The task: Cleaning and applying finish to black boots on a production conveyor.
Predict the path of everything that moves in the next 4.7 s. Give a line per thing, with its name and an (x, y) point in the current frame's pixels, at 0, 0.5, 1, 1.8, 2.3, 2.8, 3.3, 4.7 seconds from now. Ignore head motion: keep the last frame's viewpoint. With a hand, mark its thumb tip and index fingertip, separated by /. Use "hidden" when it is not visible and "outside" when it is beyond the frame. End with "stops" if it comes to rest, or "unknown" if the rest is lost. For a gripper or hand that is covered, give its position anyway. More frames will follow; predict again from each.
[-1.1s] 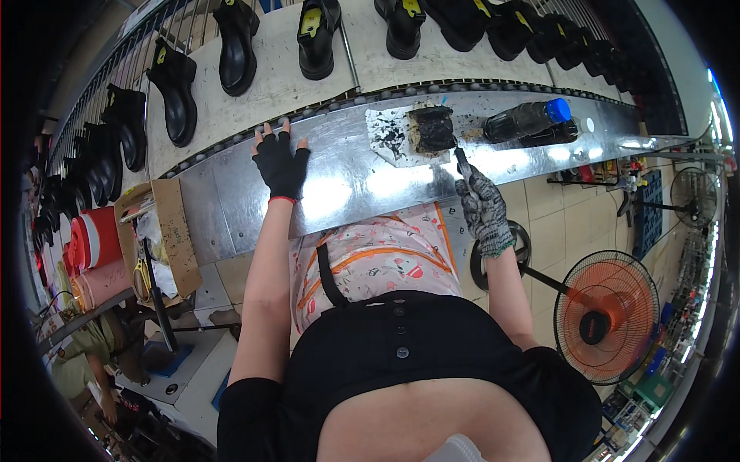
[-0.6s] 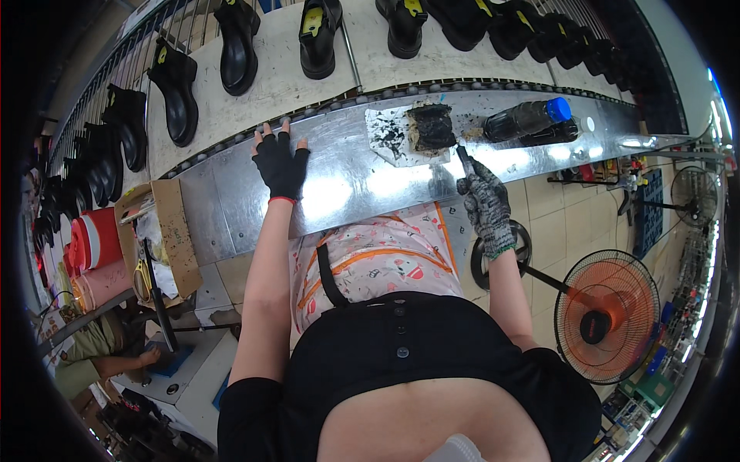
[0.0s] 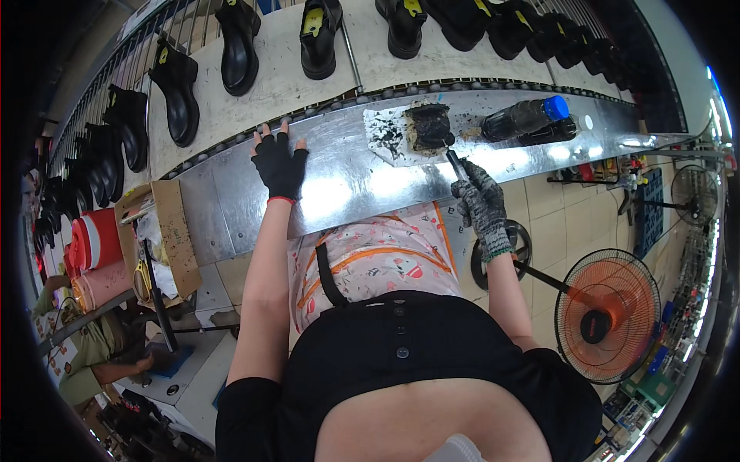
right hand: (461, 183)/(463, 163) (461, 181)/(463, 161) (467, 182)/(467, 162) (469, 174)/(475, 152) (465, 175)/(471, 156) (466, 175)/(471, 152) (466, 171)/(470, 152) (462, 180)/(464, 164)

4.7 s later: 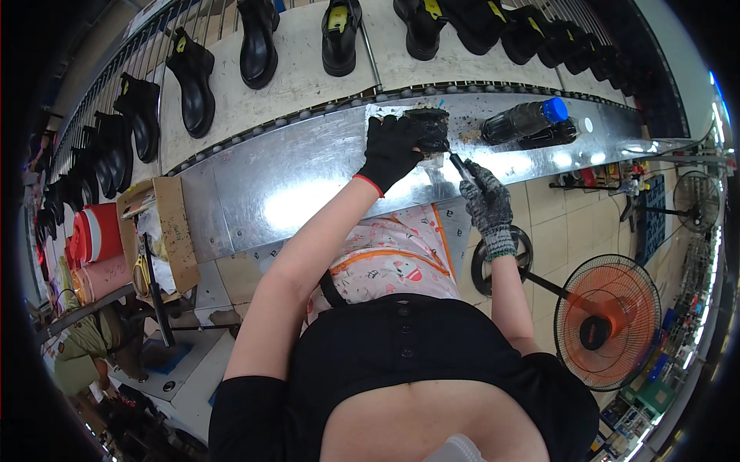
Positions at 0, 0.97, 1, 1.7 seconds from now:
small black-handled brush: (458, 164) (447, 180) (443, 176) (376, 152)
left hand: (417, 150)/(429, 129) (411, 162)/(417, 142) (410, 162)/(417, 142) (335, 123)/(331, 108)
right hand: (464, 184)/(466, 168) (444, 194)/(455, 180) (443, 192)/(454, 178) (372, 179)/(373, 171)

